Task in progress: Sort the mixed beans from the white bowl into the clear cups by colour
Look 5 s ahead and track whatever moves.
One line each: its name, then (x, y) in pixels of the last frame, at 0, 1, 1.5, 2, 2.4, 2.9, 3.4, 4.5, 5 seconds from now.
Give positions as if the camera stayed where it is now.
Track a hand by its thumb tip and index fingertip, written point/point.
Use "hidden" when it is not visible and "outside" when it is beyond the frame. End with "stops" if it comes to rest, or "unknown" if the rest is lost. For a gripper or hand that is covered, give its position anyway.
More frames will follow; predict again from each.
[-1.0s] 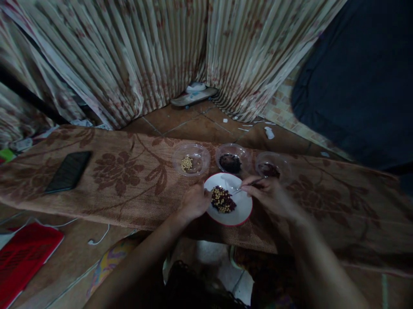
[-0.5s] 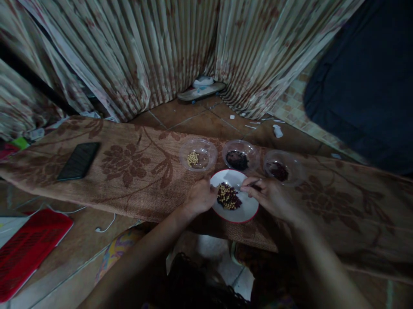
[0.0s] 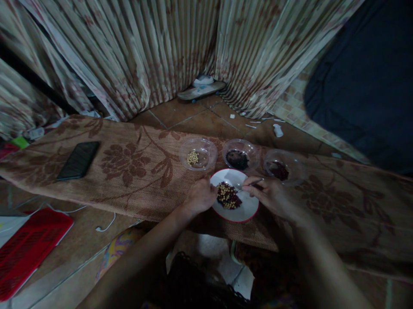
clear plastic spoon: (243, 189) (312, 164) (251, 184) (242, 186) (240, 186) (255, 179) (302, 165) (237, 185) (237, 185)
right hand: (244, 188)/(243, 190) (321, 158)/(315, 163) (256, 184)/(253, 186) (243, 187)/(242, 190) (243, 187)/(241, 190) (261, 179)/(258, 181) (306, 162)/(303, 167) (240, 184)/(238, 185) (239, 184)/(238, 185)

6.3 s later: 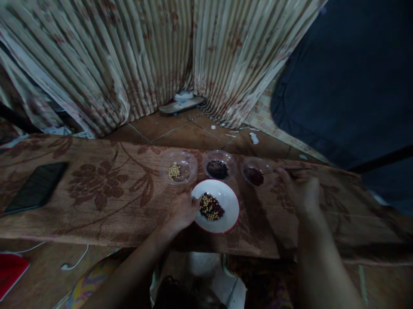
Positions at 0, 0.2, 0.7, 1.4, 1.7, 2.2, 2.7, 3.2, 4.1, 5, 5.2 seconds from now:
clear plastic spoon: (274, 172) (236, 187) (222, 194) (219, 195) (219, 195) (220, 195) (220, 195) (205, 167) (224, 193) (221, 196) (221, 196)
right hand: (279, 170)/(278, 172) (238, 184)/(238, 187) (223, 194)/(222, 195) (221, 195)/(221, 198) (222, 195)/(222, 198) (221, 195)/(221, 198) (221, 196)/(221, 198) (208, 165)/(207, 169) (225, 194)/(225, 195) (222, 195)/(221, 196) (222, 196)/(221, 196)

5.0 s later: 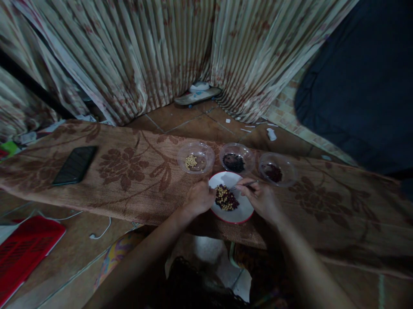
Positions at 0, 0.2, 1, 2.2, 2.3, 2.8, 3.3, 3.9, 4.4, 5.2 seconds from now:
clear plastic spoon: (237, 187) (237, 187) (252, 180) (243, 188) (242, 188) (241, 188) (275, 173) (253, 185) (240, 189) (240, 189)
right hand: (238, 187)/(237, 187) (238, 187)/(236, 188) (256, 178)/(254, 181) (245, 188)/(243, 193) (243, 189)/(241, 193) (242, 189)/(240, 191) (284, 172)/(282, 176) (259, 183)/(257, 185) (241, 189)/(241, 191) (242, 190)/(241, 192)

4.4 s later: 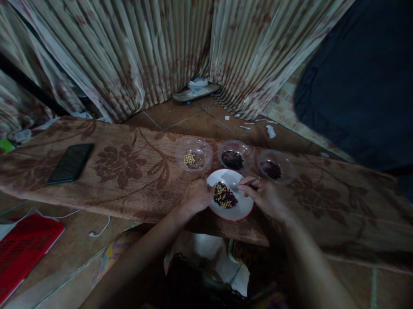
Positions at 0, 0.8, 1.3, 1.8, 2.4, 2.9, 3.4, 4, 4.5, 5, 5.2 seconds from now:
clear plastic spoon: (238, 186) (239, 187) (237, 188) (238, 188) (237, 189) (245, 184) (297, 165) (239, 187) (237, 186) (294, 167) (310, 166)
right hand: (239, 187)/(239, 189) (240, 187)/(240, 189) (239, 190)/(238, 192) (241, 189)/(239, 193) (239, 190)/(238, 193) (248, 184)/(246, 187) (304, 162)/(300, 165) (240, 187)/(238, 190) (239, 187)/(238, 189) (298, 166)/(293, 172) (314, 162)/(310, 166)

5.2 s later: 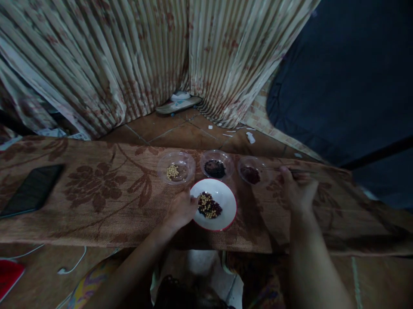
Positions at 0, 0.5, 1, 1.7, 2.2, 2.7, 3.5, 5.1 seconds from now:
clear plastic spoon: (279, 171) (225, 197) (223, 200) (222, 200) (223, 198) (277, 169) (226, 202) (231, 193)
right hand: (281, 167)/(279, 171) (227, 195)/(228, 198) (224, 198)/(225, 202) (222, 198)/(224, 201) (223, 197)/(225, 201) (281, 166)/(278, 172) (227, 199)/(228, 201) (235, 190)/(235, 194)

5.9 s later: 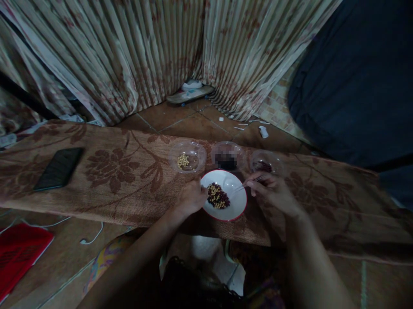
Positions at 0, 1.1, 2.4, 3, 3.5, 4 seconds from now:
clear plastic spoon: (243, 185) (236, 191) (236, 189) (235, 191) (235, 190) (239, 186)
right hand: (249, 181)/(250, 186) (237, 189)/(238, 192) (238, 187)/(238, 191) (236, 188)/(234, 191) (235, 188)/(235, 191) (241, 183)/(241, 187)

